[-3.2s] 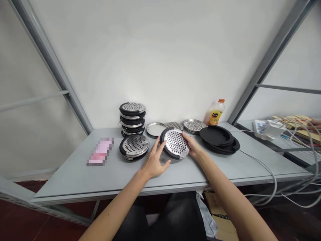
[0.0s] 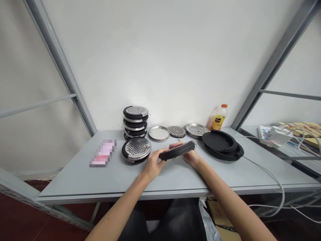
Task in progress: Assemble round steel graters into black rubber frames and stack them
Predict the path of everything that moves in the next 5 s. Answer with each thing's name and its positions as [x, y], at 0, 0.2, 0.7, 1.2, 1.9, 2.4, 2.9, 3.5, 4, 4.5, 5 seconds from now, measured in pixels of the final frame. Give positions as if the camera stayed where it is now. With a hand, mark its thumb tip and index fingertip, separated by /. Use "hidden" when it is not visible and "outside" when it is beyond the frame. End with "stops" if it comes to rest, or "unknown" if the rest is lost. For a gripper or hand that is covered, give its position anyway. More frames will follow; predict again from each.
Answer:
round steel grater with black rubber frame: [177, 150] [174, 150] [174, 151] [159, 146] [132, 139] [137, 146] stops
round steel grater with black rubber frame: [136, 149] [136, 149] [136, 149] [136, 149] [136, 149] [136, 149] [136, 149] [136, 149] [136, 149] [136, 149] [134, 158]
left hand: [166, 157]/[168, 148] [163, 156]/[169, 150] [164, 159]/[171, 153] [143, 158]/[145, 145] [120, 143]/[121, 141] [121, 144]/[123, 144] [127, 150]/[125, 141] [132, 156]/[123, 140] [132, 155]/[123, 140] [135, 159]/[123, 140] [134, 158]/[123, 140]
right hand: [178, 146]/[173, 145] [185, 148]/[183, 139] [187, 159]/[175, 154] [170, 154]/[162, 147] [142, 143]/[133, 138] [151, 152]/[139, 146] [145, 156]/[138, 145] [140, 158]/[139, 145] [140, 157]/[139, 145] [141, 157]/[139, 144] [151, 144]/[149, 140]

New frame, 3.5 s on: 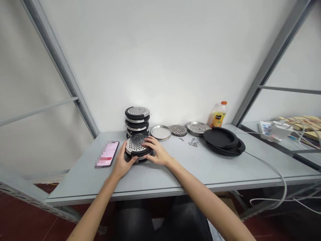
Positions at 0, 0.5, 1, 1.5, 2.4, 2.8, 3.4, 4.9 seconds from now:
shallow round steel plate: [160, 132] [160, 132] [160, 132] [160, 132] [160, 132] [160, 132] [160, 132] [165, 125]
left hand: [136, 156]/[126, 141] [135, 155]/[127, 141] [139, 159]/[126, 141] [138, 158]/[127, 141] [135, 157]/[125, 140] [133, 159]/[122, 141] [168, 155]/[170, 156] [170, 166]/[171, 158]
right hand: [144, 158]/[142, 145] [144, 157]/[142, 145] [145, 157]/[142, 144] [154, 143]/[151, 140] [151, 145]/[146, 142] [175, 141]/[173, 139] [180, 145]/[179, 145] [172, 122]/[170, 125]

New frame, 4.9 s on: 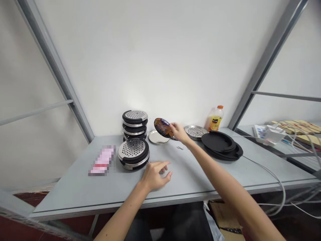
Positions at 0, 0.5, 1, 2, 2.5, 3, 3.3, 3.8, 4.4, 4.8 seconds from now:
shallow round steel plate: [164, 129] [177, 160] [168, 163] [167, 157] [167, 157] [167, 157] [167, 157] [170, 157] stops
perforated steel grater disc: [176, 133] [176, 133] [176, 133] [175, 133] [175, 132] [176, 126] [179, 138] [175, 146] [172, 155] [172, 154]
left hand: [169, 172]/[170, 163] [171, 172]/[172, 159] [173, 177]/[176, 170] [171, 176]/[174, 169] [171, 176]/[174, 169] [170, 174]/[172, 170] [166, 168]/[169, 168] [162, 163]/[162, 152] [166, 166]/[165, 154] [164, 165]/[164, 154]
right hand: [170, 125]/[169, 128] [189, 164]/[186, 165] [182, 160]/[179, 150] [178, 139]/[178, 130] [179, 132]/[178, 129] [183, 126]/[182, 125] [187, 138]/[186, 137] [186, 148]/[185, 148] [181, 150]/[180, 152] [181, 150]/[180, 145]

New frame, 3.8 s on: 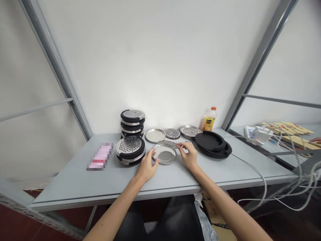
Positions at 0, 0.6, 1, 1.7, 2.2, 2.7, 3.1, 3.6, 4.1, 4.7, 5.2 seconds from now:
perforated steel grater disc: [168, 144] [166, 152] [165, 151] [164, 153] [165, 153] [164, 153] [164, 153] [163, 152] [163, 153] stops
left hand: [157, 160]/[157, 150] [160, 163]/[159, 151] [158, 162]/[159, 151] [159, 163]/[159, 152] [159, 164]/[160, 156] [159, 163]/[159, 157] [158, 162]/[158, 154] [158, 163]/[157, 152] [159, 164]/[158, 154] [159, 165]/[158, 155] [158, 166]/[157, 148]
right hand: [179, 146]/[179, 146] [175, 148]/[174, 150] [174, 148]/[174, 144] [173, 150]/[171, 148] [172, 150]/[170, 148] [171, 148]/[171, 148] [172, 148]/[171, 149] [167, 144]/[168, 145] [167, 146]/[167, 148] [169, 148]/[169, 149] [170, 147]/[169, 149]

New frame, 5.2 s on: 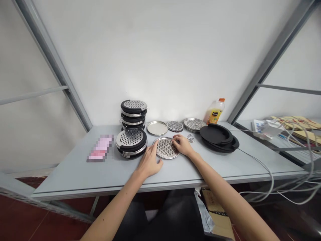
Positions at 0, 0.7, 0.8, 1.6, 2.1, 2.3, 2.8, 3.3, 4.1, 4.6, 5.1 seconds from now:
left hand: [160, 159]/[159, 141] [172, 157]/[163, 136] [171, 157]/[162, 138] [173, 165]/[164, 140] stops
right hand: [172, 140]/[172, 142] [170, 141]/[169, 144] [170, 140]/[169, 144] [167, 138]/[164, 141] [165, 140]/[164, 143] [165, 140]/[164, 144] [164, 139]/[164, 143] [163, 139]/[162, 143] [164, 137]/[162, 141] stops

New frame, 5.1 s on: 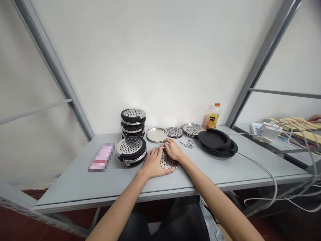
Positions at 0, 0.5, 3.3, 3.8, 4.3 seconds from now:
left hand: [174, 172]/[163, 145] [173, 172]/[163, 146] [131, 131]/[126, 124] unknown
right hand: [164, 142]/[162, 146] [183, 134]/[182, 132] [142, 115]/[141, 115] [141, 115]/[141, 117] [138, 116]/[140, 117]

